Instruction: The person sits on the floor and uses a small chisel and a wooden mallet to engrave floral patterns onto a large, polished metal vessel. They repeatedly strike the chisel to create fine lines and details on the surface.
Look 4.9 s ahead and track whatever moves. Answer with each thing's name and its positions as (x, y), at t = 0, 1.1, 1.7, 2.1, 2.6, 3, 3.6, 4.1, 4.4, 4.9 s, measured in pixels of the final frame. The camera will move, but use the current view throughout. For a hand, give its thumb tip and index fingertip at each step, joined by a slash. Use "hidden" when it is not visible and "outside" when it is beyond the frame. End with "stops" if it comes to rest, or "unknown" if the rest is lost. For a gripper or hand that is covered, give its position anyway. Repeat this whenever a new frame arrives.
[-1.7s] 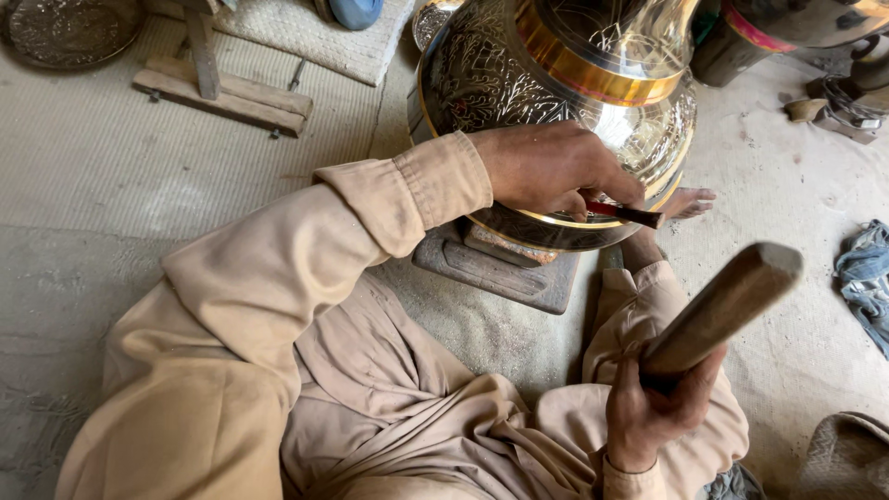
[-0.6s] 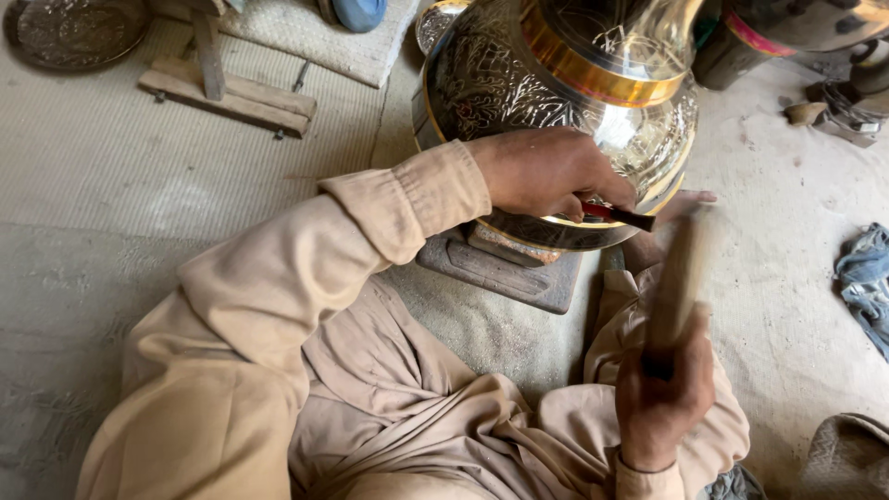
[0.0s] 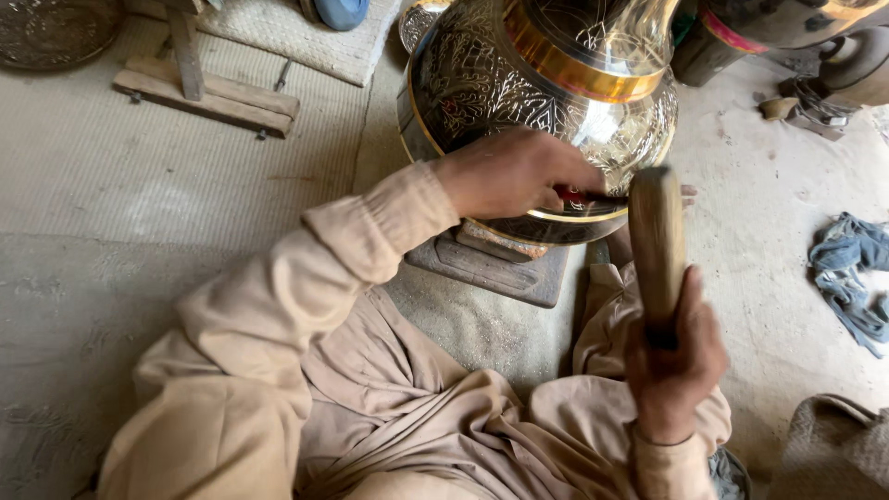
small red-banded metal chisel: (581, 197) (503, 184) (492, 184) (484, 183) (578, 193) (598, 166) (613, 172) (626, 177) (634, 188) (670, 211)
wooden stick mallet: (660, 271) (552, 221) (636, 226) (741, 276) (729, 220) (749, 230) (762, 234) (758, 218) (748, 229) (730, 246)
left hand: (568, 208)/(600, 192) (521, 202)/(508, 185) (521, 206)/(511, 198) (515, 195)/(486, 171) (596, 205)/(590, 179) (612, 181)/(605, 152) (610, 186)/(612, 166) (628, 194)/(643, 166) (634, 205)/(658, 175) (652, 220)/(701, 200)
right hand: (649, 315)/(695, 272) (590, 241)/(524, 194) (632, 256)/(564, 196) (799, 285)/(762, 195) (726, 259)/(757, 207) (758, 242)/(765, 212) (788, 231)/(792, 198) (781, 241)/(787, 204) (764, 250)/(784, 226) (699, 277)/(721, 277)

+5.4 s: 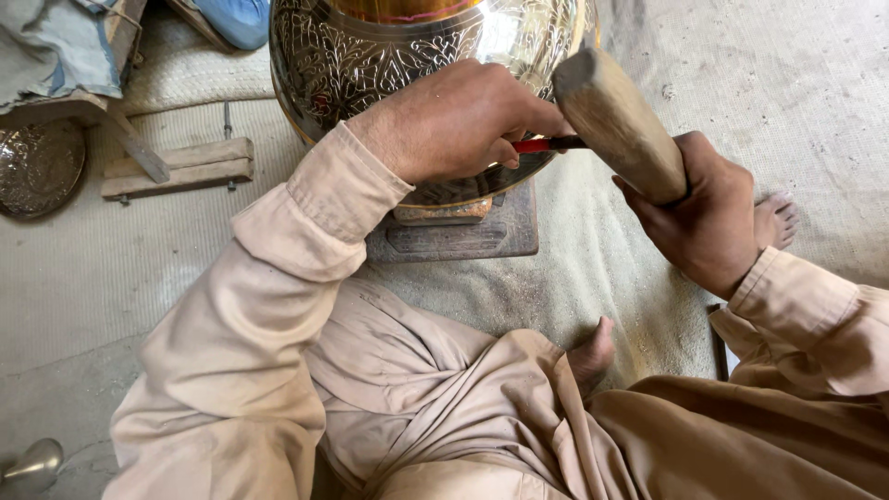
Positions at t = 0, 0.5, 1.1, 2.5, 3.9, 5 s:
small red-banded metal chisel: (539, 144) (524, 135) hidden (476, 114) (438, 193) (466, 178)
wooden stick mallet: (642, 146) (679, 105) (558, 153) (624, 85) (525, 235) (589, 198)
left hand: (518, 161)/(570, 125) (510, 149)/(543, 116) (446, 157)/(434, 145) (493, 118)/(481, 99) (445, 171)/(416, 156) (481, 163)/(459, 169)
right hand: (625, 185)/(665, 166) (633, 148)/(672, 133) (618, 137)/(629, 96) (680, 94)/(674, 68) (564, 213)/(543, 121) (592, 180)/(570, 98)

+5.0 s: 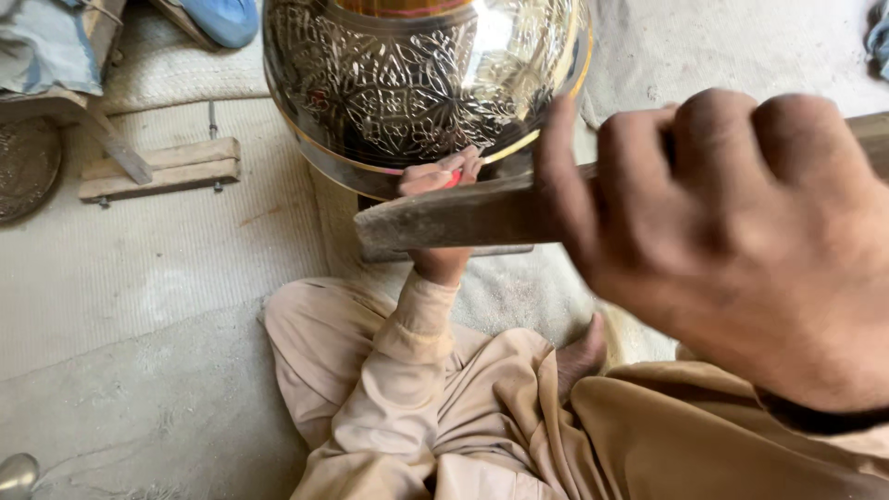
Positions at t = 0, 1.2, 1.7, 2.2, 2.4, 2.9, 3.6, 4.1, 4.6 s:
small red-banded metal chisel: (453, 179) (290, 85) (285, 133) (287, 140) (293, 126) (392, 44) (389, 34) (381, 45) (377, 55)
wooden stick mallet: (583, 197) (630, 74) (642, 18) outside outside outside outside outside outside
large engraved metal vase: (428, 58) (441, 15) (426, 23) (391, 15) stops
left hand: (467, 164)/(446, 170) (299, 81)/(315, 83) (298, 124)/(315, 131) (300, 145)/(294, 132) (327, 135)/(301, 92) (427, 84)/outside (421, 72)/outside (420, 71)/(384, 11) (411, 79)/(372, 31)
right hand: (586, 180)/(565, 97) (597, 71)/(596, 81) outside/(604, 12) outside (709, 23)/outside (606, 85)/outside outside outside outside

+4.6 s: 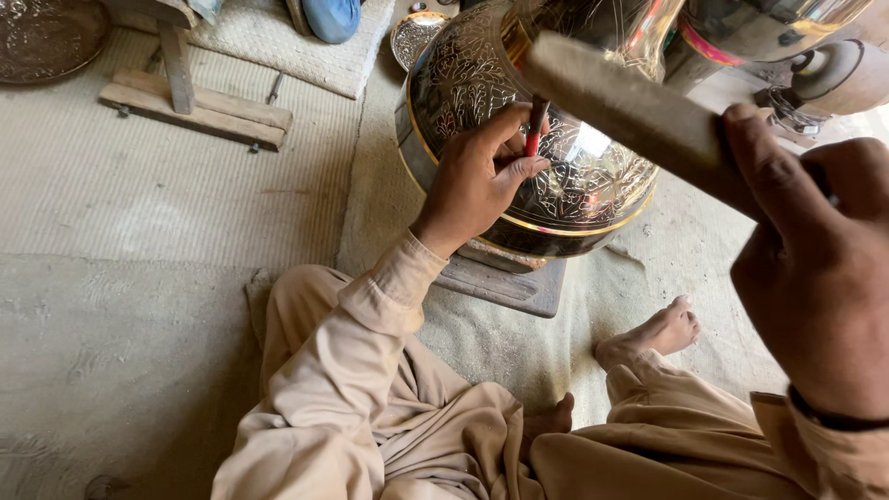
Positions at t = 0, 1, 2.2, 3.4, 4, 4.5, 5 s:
small red-banded metal chisel: (533, 136) (528, 152) (519, 159) (514, 189) (488, 155) (461, 121) (551, 137)
wooden stick mallet: (681, 142) (679, 161) (660, 159) (639, 199) (636, 220) (661, 210) (645, 202)
left hand: (546, 162)/(543, 120) (545, 170)/(536, 144) (540, 175)/(526, 159) (532, 191)/(519, 181) (524, 201)/(510, 191) (495, 138)/(467, 109) (551, 172)/(577, 116)
right hand: (777, 199)/(744, 125) (774, 207)/(724, 137) (753, 211)/(711, 147) (719, 229)/(662, 170) (684, 237)/(636, 176) (671, 263)/(689, 233) (645, 260)/(669, 238)

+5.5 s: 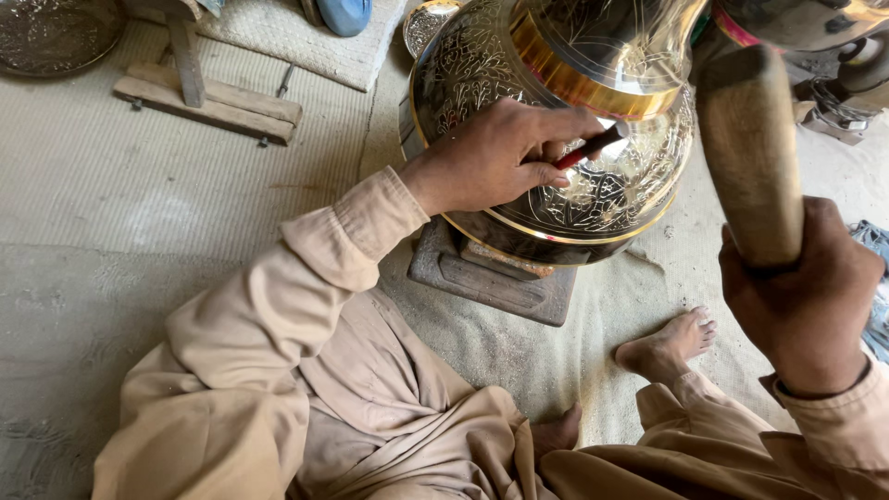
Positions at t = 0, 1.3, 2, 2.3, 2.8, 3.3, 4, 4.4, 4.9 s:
small red-banded metal chisel: (583, 150) (592, 180) (585, 189) (586, 190) (577, 203) (569, 206) (565, 213) (556, 170) (376, 213)
wooden stick mallet: (757, 181) (724, 205) (746, 212) (742, 226) (711, 224) (747, 244) (724, 270) (757, 224) (733, 200)
left hand: (569, 180)/(611, 122) (580, 207)/(638, 166) (566, 215)/(624, 184) (567, 216)/(629, 185) (556, 218)/(614, 199) (548, 220)/(597, 202) (541, 224)/(590, 215) (552, 194)/(579, 167) (396, 220)/(382, 214)
right hand: (732, 238)/(767, 222) (719, 246)/(760, 250) (713, 233)/(741, 235) (713, 237)/(738, 241) (715, 238)/(747, 232) (718, 231)/(748, 233) (708, 237)/(739, 244) (719, 237)/(746, 238) (641, 262)/(656, 261)

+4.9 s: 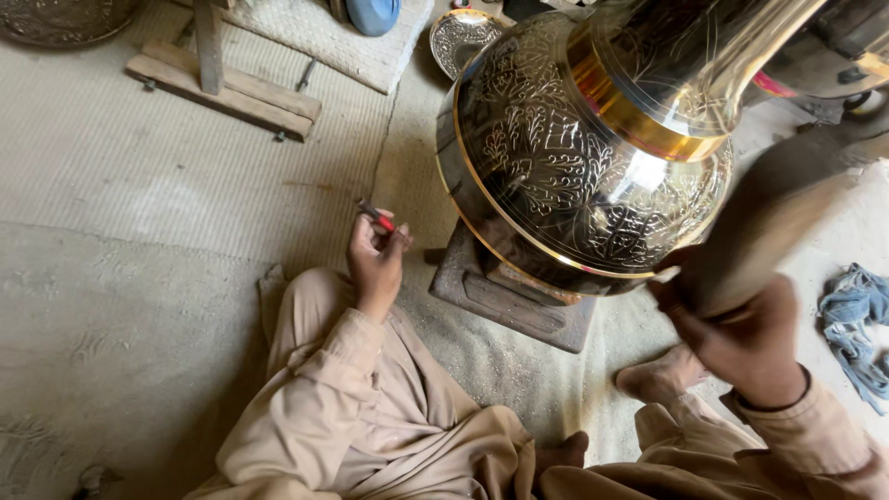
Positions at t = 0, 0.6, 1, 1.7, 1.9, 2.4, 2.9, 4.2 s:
small red-banded metal chisel: (382, 219) (383, 235) (376, 233) (366, 233) (444, 209) (564, 149) (571, 150) (517, 181)
wooden stick mallet: (750, 243) (535, 307) (545, 337) (621, 217) (686, 188) (726, 166) (747, 146) (634, 208)
large engraved metal vase: (600, 142) (577, 122) (600, 135) (616, 153) (600, 151) (576, 147) stops
left hand: (402, 228)/(388, 220) (404, 243)/(394, 235) (396, 236)/(385, 226) (392, 237)/(374, 220) (466, 219)/(450, 200) (578, 186)/(583, 129) (581, 183)/(590, 135) (540, 187)/(517, 168)
right hand: (655, 294)/(671, 294) (562, 305)/(529, 273) (554, 327)/(532, 314) (621, 267)/(644, 227) (642, 268)/(672, 200) (739, 244)/(786, 160) (806, 223)/(818, 132) (629, 220)/(593, 145)

